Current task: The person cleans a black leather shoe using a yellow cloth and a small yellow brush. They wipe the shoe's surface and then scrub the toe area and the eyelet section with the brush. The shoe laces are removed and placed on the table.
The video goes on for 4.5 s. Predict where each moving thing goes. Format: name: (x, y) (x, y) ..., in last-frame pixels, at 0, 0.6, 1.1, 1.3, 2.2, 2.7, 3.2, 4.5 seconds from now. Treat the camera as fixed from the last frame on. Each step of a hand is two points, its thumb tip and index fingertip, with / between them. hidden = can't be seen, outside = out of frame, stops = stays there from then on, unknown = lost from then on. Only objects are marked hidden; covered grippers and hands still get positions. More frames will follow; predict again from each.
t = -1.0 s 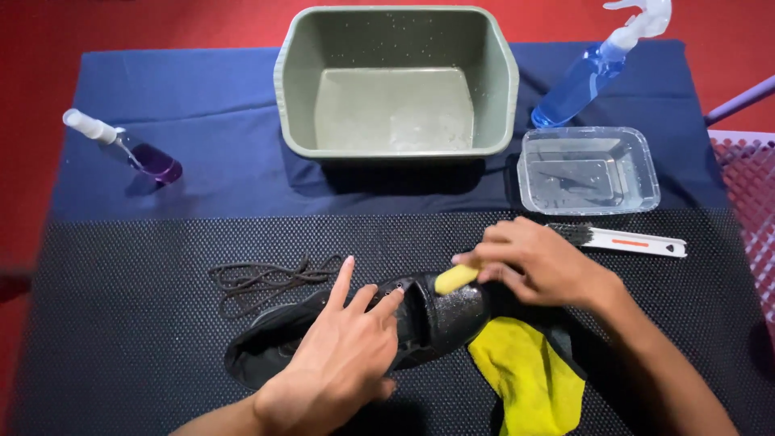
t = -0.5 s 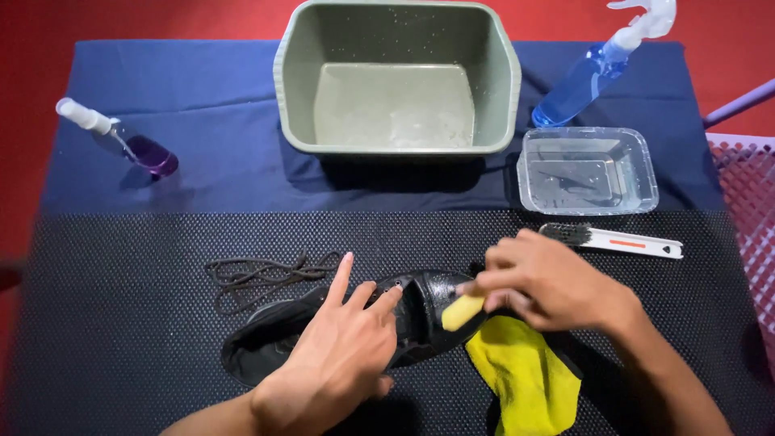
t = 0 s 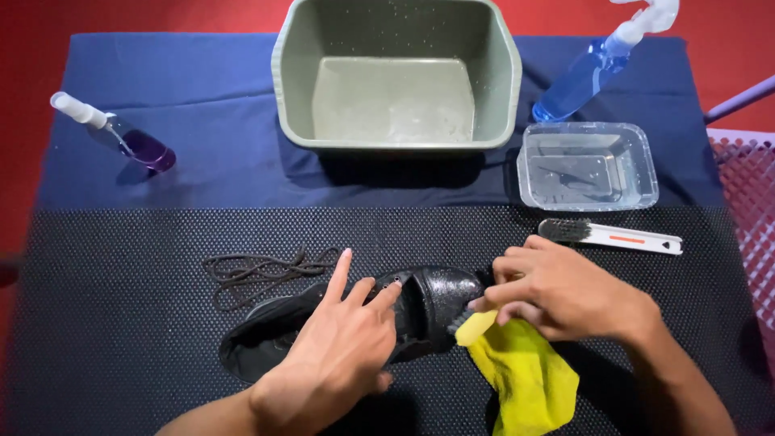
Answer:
small yellow brush: (481, 322) (471, 343) (462, 330) (456, 326) (441, 286) (458, 265) (467, 256) (499, 283)
right hand: (503, 301)/(482, 306) (492, 338)/(464, 332) (482, 318)/(450, 323) (473, 315)/(443, 311) (476, 274)/(436, 264) (473, 265)/(450, 259) (480, 262)/(458, 256) (509, 278)/(487, 282)

